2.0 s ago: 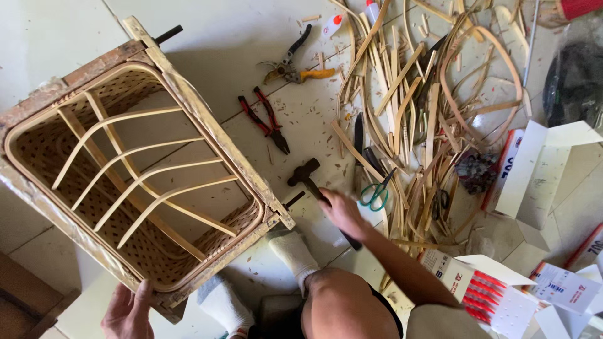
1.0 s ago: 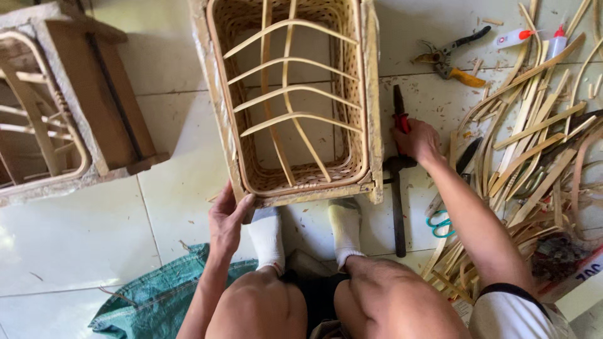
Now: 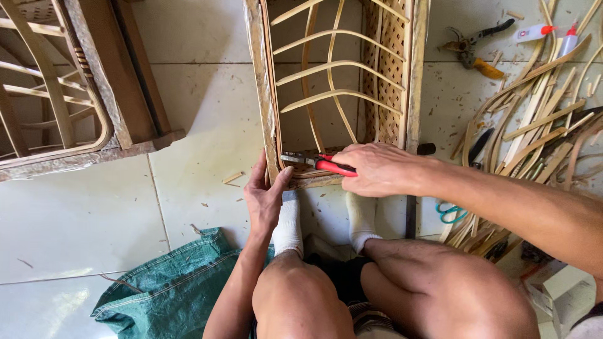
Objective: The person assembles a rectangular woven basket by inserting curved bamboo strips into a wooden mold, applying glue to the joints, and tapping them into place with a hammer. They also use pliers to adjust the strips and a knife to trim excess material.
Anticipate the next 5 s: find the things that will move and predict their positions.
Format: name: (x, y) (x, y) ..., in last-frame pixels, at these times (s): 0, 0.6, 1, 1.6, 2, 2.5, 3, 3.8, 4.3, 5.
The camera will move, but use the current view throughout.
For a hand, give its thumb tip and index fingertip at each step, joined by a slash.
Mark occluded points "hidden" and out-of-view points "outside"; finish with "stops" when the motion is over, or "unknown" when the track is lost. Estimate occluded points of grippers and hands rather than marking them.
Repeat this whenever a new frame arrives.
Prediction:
red-handled pliers: (320, 164) (315, 165) (335, 171) (390, 158) (401, 172) (367, 161) (371, 167) (441, 144) (438, 111) (432, 113)
long curved bamboo strip: (305, 71) (305, 71) (305, 71) (305, 71) (305, 71) (305, 71) (305, 71) (305, 71) (306, 71) (303, 58)
left hand: (288, 172)/(267, 149) (285, 174)/(268, 150) (286, 178)/(269, 147) (305, 196)/(297, 169) (317, 197)/(314, 175) (322, 200)/(318, 176) (320, 199)/(318, 176) (311, 184)/(309, 171) (319, 173)/(304, 145) (325, 155)/(318, 155)
right hand: (348, 182)/(346, 174) (349, 183)/(335, 170) (373, 172)/(359, 161) (427, 175)/(408, 161) (440, 182)/(413, 166) (404, 166)/(389, 149) (396, 168)/(394, 158) (429, 163)/(422, 165) (432, 121)/(439, 119) (299, 107)/(302, 120)

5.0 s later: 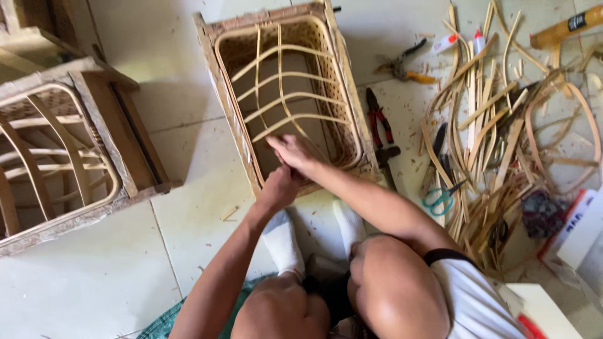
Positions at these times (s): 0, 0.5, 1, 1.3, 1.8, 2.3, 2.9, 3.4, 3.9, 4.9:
dark-handled hammer: (387, 171) (387, 171) (387, 171) (387, 171) (387, 171) (402, 175) (360, 144) (382, 164) (394, 137) (395, 184)
long curved bamboo strip: (258, 99) (256, 102) (255, 98) (256, 112) stops
left hand: (300, 174)/(295, 176) (300, 196)/(299, 190) (296, 197)/(294, 193) (289, 218)/(289, 190) (289, 216)/(288, 188) (293, 213)/(288, 190) (295, 212)/(287, 193) (277, 206)/(268, 188) (247, 185)/(234, 167) (212, 217)/(202, 196)
right hand: (266, 138)/(273, 149) (270, 146)/(269, 158) (265, 155)/(264, 169) (334, 167)/(328, 169) (393, 157)/(396, 155) (395, 191)/(401, 188) (342, 164)/(347, 180) (375, 174)/(369, 178) (372, 142)/(372, 143) (429, 73)/(446, 68)

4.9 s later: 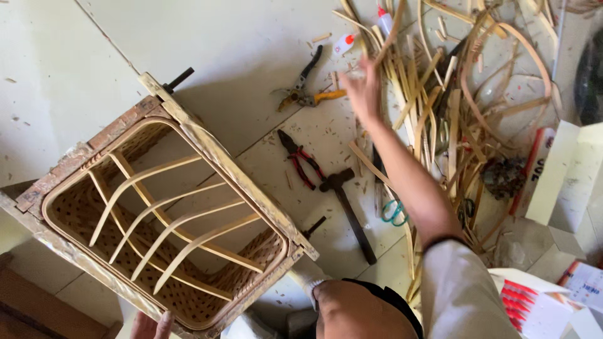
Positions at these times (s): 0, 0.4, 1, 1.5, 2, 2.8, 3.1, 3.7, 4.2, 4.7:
small glue bottle with red cap: (344, 44) (340, 36) (135, 141) (109, 137) (103, 138) (127, 124) (126, 127) (147, 112) (164, 102) (173, 98)
left hand: (169, 312)/(151, 292) (175, 313)/(159, 293) (142, 251)/(115, 236) (144, 250)/(119, 233) (146, 250)/(120, 233) (147, 255)/(122, 238) (147, 256)/(122, 240) (145, 259)/(121, 242) (142, 264)/(119, 246) (142, 266)/(118, 248)
right hand: (336, 70)/(355, 53) (329, 27)/(336, 22) (158, 151)/(140, 122) (141, 144)/(116, 118) (137, 141)/(110, 118) (155, 128)/(131, 105) (153, 127)/(130, 109) (170, 112)/(153, 94) (189, 101)/(169, 85) (196, 99)/(174, 78)

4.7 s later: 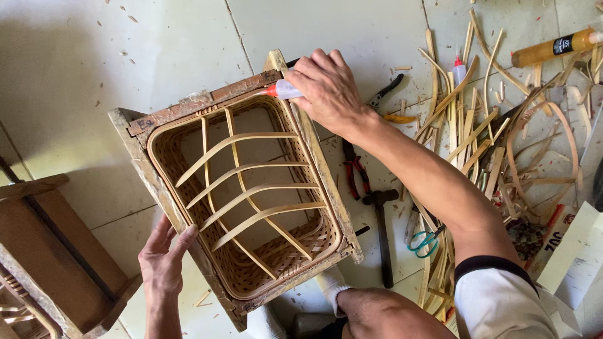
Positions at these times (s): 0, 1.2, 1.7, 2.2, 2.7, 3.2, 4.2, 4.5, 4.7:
small glue bottle with red cap: (285, 89) (312, 144) (322, 168) (334, 193) (345, 218) (343, 220) (352, 251) (346, 249) (354, 245)
left hand: (191, 233)/(171, 210) (190, 228)/(166, 204) (190, 228)/(167, 203) (189, 227)/(167, 203) (188, 225)/(167, 201) (187, 224)/(165, 201) (239, 296)/(218, 271) stops
right hand: (294, 96)/(289, 73) (309, 143)/(314, 150) (320, 171)/(326, 175) (331, 196)/(337, 200) (343, 221)/(348, 225) (342, 223)/(350, 229) (355, 260)/(352, 238) (354, 259)/(349, 239) (359, 251)/(356, 233)

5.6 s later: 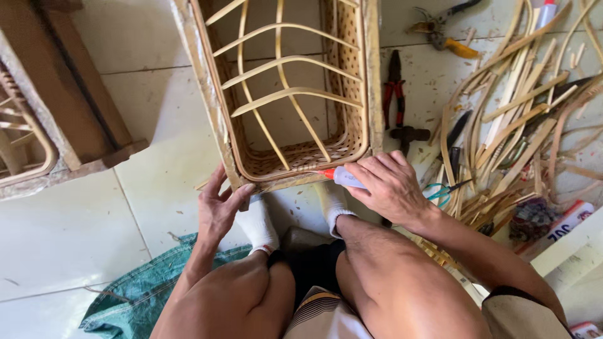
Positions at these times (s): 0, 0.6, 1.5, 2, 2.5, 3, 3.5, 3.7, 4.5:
small glue bottle with red cap: (347, 177) (322, 176) (300, 179) (271, 128) (242, 131) (237, 92) (234, 92) (232, 91) (218, 43)
left hand: (250, 187)/(230, 156) (253, 184)/(230, 152) (256, 186)/(233, 150) (246, 175)/(233, 147) (247, 173)/(232, 147) (249, 174)/(234, 147) (248, 177)/(234, 149) stops
right hand: (352, 186)/(349, 165) (324, 185)/(321, 164) (302, 185)/(301, 166) (283, 117)/(266, 112) (247, 135)/(229, 114) (246, 87)/(231, 73) (238, 84)/(227, 72) (233, 77)/(222, 70) (224, 28)/(210, 19)

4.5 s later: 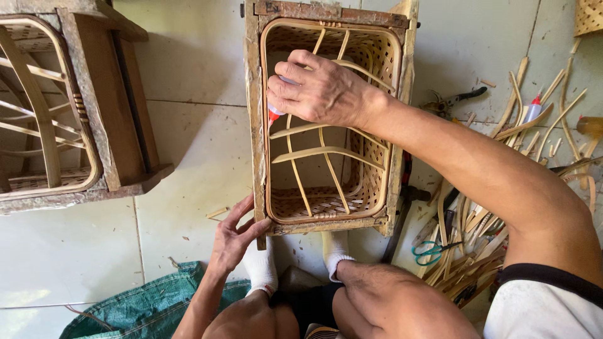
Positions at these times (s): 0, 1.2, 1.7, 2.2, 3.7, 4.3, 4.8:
small glue bottle with red cap: (276, 109) (276, 59) (277, 30) (311, 12) (332, 39) (375, 46) (411, 54)
left hand: (266, 223)/(255, 192) (268, 227)/(257, 193) (267, 228)/(255, 195) (265, 229)/(254, 197) (264, 229)/(252, 199) (262, 231)/(251, 200) (255, 236)/(246, 207)
right hand: (284, 99)/(274, 91) (279, 37)/(276, 33) (281, 12)/(290, 8) outside (342, 53)/(344, 30) (378, 54)/(386, 34) (410, 68)/(423, 46)

